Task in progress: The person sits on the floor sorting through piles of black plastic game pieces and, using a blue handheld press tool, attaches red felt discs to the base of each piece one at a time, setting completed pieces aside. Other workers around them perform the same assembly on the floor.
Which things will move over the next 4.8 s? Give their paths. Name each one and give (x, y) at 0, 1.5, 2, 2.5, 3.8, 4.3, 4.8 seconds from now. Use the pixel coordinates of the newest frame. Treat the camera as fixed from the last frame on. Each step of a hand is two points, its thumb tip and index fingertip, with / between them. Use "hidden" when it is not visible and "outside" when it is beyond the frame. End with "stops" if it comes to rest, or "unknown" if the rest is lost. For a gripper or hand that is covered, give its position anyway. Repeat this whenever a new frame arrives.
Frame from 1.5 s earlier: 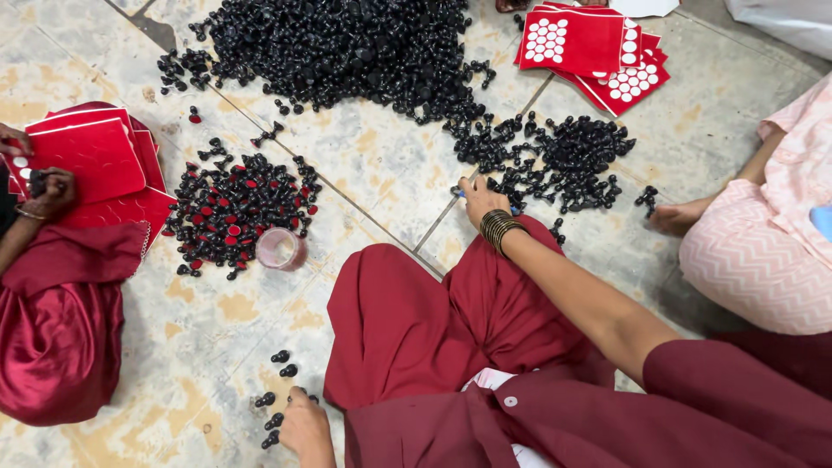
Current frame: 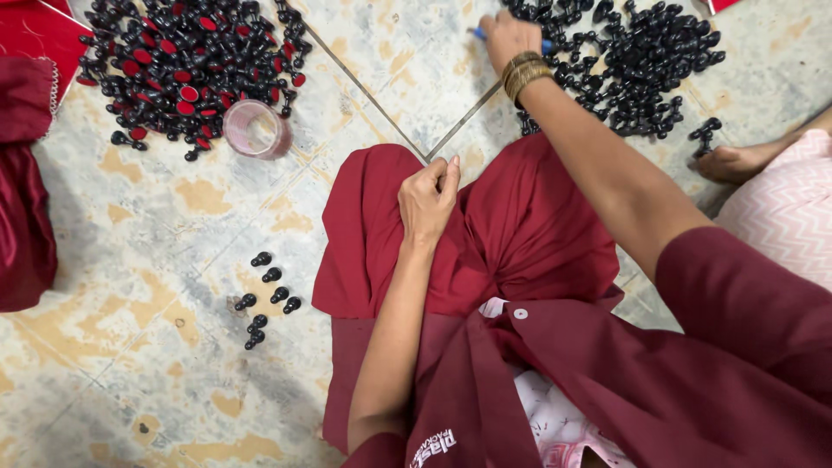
blue handheld cutter tool: hidden (509, 160) (526, 97) (494, 186) (531, 250) (499, 215) (525, 152)
black plastic pawn: hidden (363, 251) (302, 300) stops
black plastic pawn: hidden hidden hidden (476, 193) (488, 244) (431, 251) hidden
left hand: (455, 161)/(443, 186) (374, 259)/(366, 249) (308, 296)/(290, 294) (434, 214)/(435, 200) (459, 213)/(483, 224) (410, 225)/(422, 245) (285, 292)/(271, 296)

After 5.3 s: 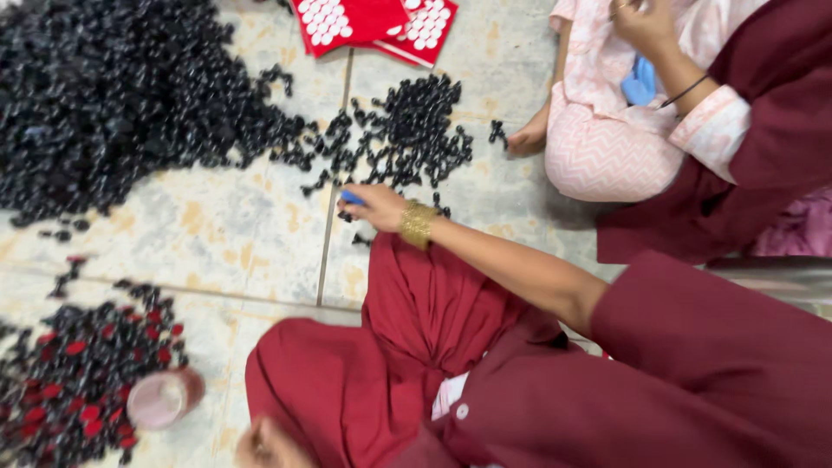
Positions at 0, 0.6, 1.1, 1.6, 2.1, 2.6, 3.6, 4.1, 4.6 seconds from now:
blue handheld cutter tool: (352, 199) (421, 281) (364, 305) (347, 364) (352, 341) (364, 268) (339, 268) (292, 236) (247, 204)
black plastic pawn: (346, 214) (392, 273) (339, 293) (321, 342) (326, 337) outside outside stops
left hand: (260, 405)/(253, 395) (403, 301)/(387, 289) (338, 354)/(325, 328) (317, 409)/(316, 387) (340, 408)/(330, 383) outside (335, 317)/(334, 311) (313, 294)/(314, 293) (322, 294)/(324, 294)
right hand: (333, 209)/(332, 201) (402, 268)/(395, 273) (337, 298)/(333, 305) (318, 370)/(317, 376) (330, 350)/(313, 359) (343, 281)/(321, 274) (343, 288)/(333, 287) unknown

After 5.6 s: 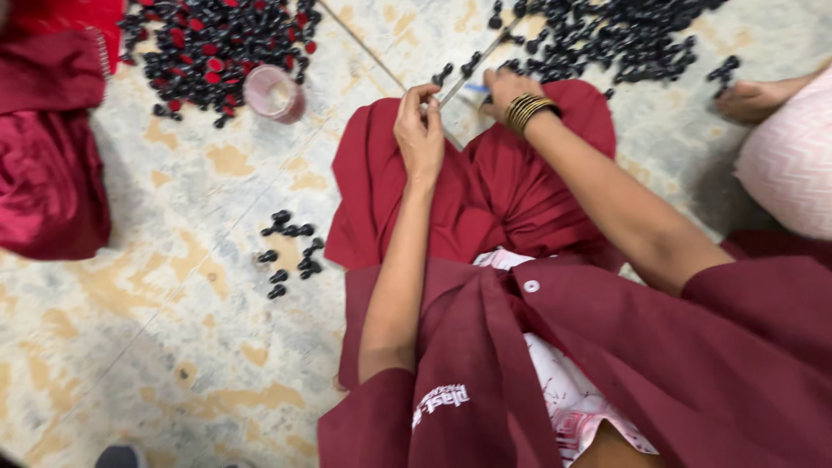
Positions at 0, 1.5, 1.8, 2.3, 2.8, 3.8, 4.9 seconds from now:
blue handheld cutter tool: (477, 90) (484, 90) (483, 95) (487, 91) (480, 121) (509, 105) (504, 149)
black plastic pawn: hidden (457, 107) (459, 109) (462, 103) (459, 128) (476, 128) (485, 151)
left hand: (431, 102)/(433, 91) (451, 113)/(449, 102) (452, 108)/(453, 102) (461, 114)/(458, 93) (444, 123)/(459, 118) (467, 138)/(466, 122) (475, 156)/(482, 133)
right hand: (466, 108)/(478, 71) (461, 110)/(462, 91) (466, 111)/(461, 94) (477, 106)/(467, 86) (474, 134)/(468, 119) (482, 131)/(482, 120) (502, 161)/(514, 161)

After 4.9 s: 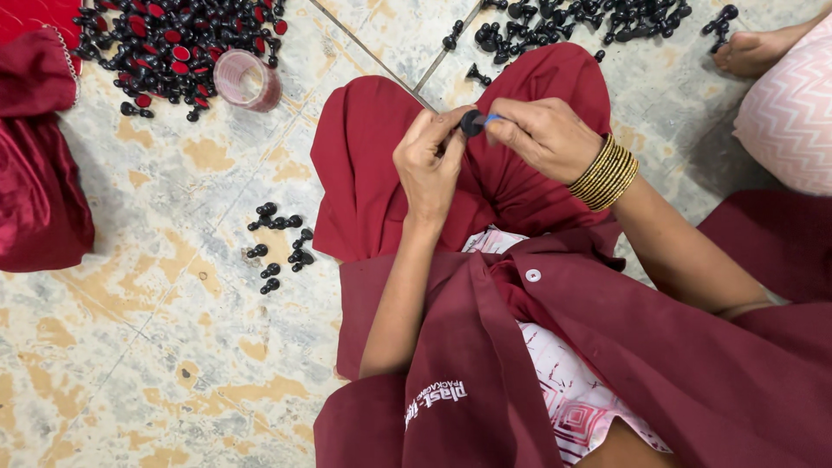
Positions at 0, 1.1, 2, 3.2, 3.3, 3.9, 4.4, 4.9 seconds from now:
blue handheld cutter tool: (491, 120) (497, 127) (493, 125) (506, 118) (507, 118) (511, 97) (514, 115) (508, 139)
black plastic pawn: (471, 124) (476, 125) (472, 125) (472, 123) (472, 123) (480, 120) (498, 132) (498, 134)
left hand: (461, 130)/(466, 104) (459, 131)/(469, 108) (454, 134)/(464, 112) (459, 122)/(468, 107) (458, 123)/(467, 107) (458, 124)/(468, 105) (467, 137)/(484, 110) (466, 139)/(483, 111)
right hand: (490, 133)/(502, 132) (472, 145)/(491, 126) (470, 146)/(496, 126) (475, 120)/(473, 110) (476, 118)/(474, 109) (483, 119)/(476, 96) (486, 157)/(516, 114) (486, 156)/(498, 129)

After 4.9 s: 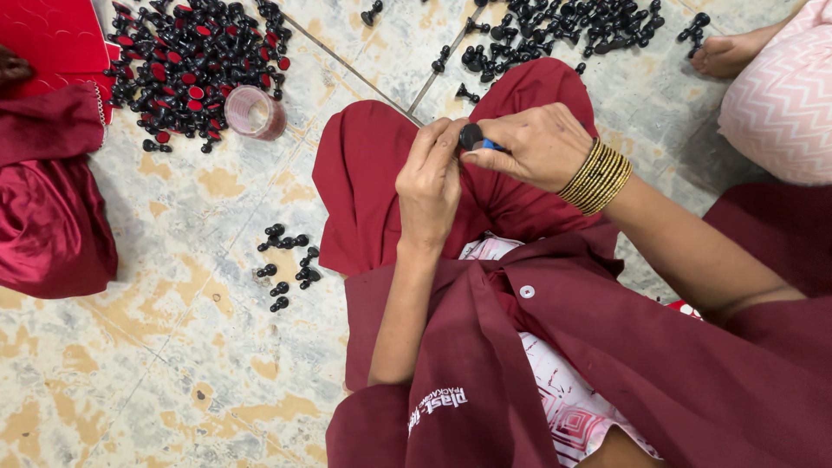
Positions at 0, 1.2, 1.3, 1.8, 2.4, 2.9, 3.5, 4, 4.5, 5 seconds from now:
blue handheld cutter tool: (490, 144) (515, 118) (515, 110) (516, 113) (528, 87) (499, 33) (509, 22) (499, 20) (507, 45) (508, 91)
black plastic pawn: (471, 135) (474, 130) (477, 129) (481, 130) (361, 205) (288, 305) stops
black plastic pawn: hidden hidden hidden hidden hidden hidden hidden hidden (425, 103) (476, 93)
left hand: (450, 146)/(462, 119) (458, 137)/(468, 117) (459, 139)/(472, 116) (463, 142)/(475, 121) (361, 219)/(353, 212) (300, 305)/(293, 304) (353, 50)/(351, 37) (419, 10)/(426, 3) (439, 104)/(433, 97) (473, 104)/(466, 96)
right hand: (469, 161)/(480, 136) (481, 129)/(476, 116) (486, 120)/(480, 117) (487, 118)/(486, 125) (514, 84)/(502, 54) (498, 40)/(490, 25) (501, 29)/(499, 29) (487, 22)/(490, 15) (495, 52)/(499, 33) (491, 93)/(474, 82)

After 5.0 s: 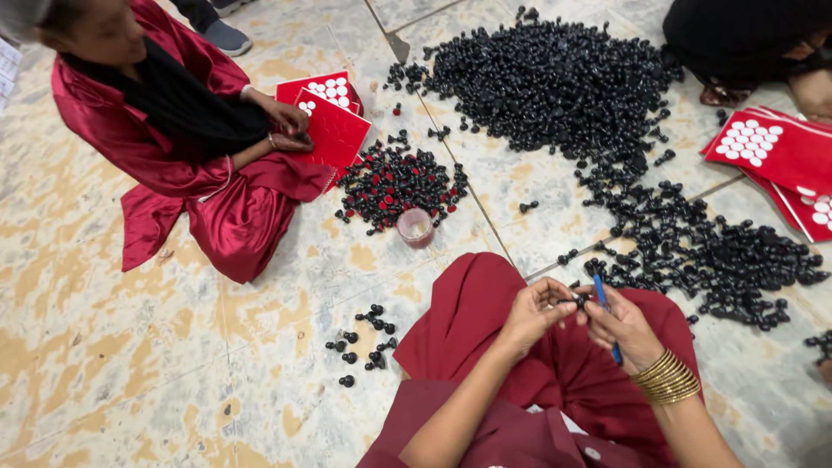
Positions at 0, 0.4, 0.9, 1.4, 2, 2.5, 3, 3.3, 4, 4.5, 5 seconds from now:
blue handheld cutter tool: (605, 312) (607, 327) (598, 324) (588, 303) (588, 299) (630, 285) (635, 283) (626, 295) (598, 321) (611, 327) (647, 316)
black plastic pawn: (577, 300) (577, 320) (566, 322) (465, 315) (343, 363) hidden hidden hidden hidden hidden hidden
black plastic pawn: (567, 257) (567, 257) (567, 257) (567, 257) (567, 257) (567, 257) (559, 256) (557, 273) (553, 319) (566, 334) (473, 327)
left hand: (571, 307)/(568, 299) (570, 326)/(574, 319) (557, 322)/(557, 314) (461, 318)/(460, 314) (354, 374)/(344, 368) (530, 267)/(530, 262) (562, 260)/(564, 252) (559, 300)/(556, 284) (543, 323)/(548, 309) (558, 334)/(562, 324) (469, 333)/(465, 324)
right hand: (590, 306)/(578, 292) (590, 324)/(581, 318) (579, 319)/(566, 318) (581, 301)/(576, 314) (584, 304)/(598, 306) (623, 289)/(633, 288) (628, 287)/(641, 288) (609, 297)/(621, 296) (572, 320)/(563, 318) (589, 324)/(572, 326) (633, 302)/(627, 306)

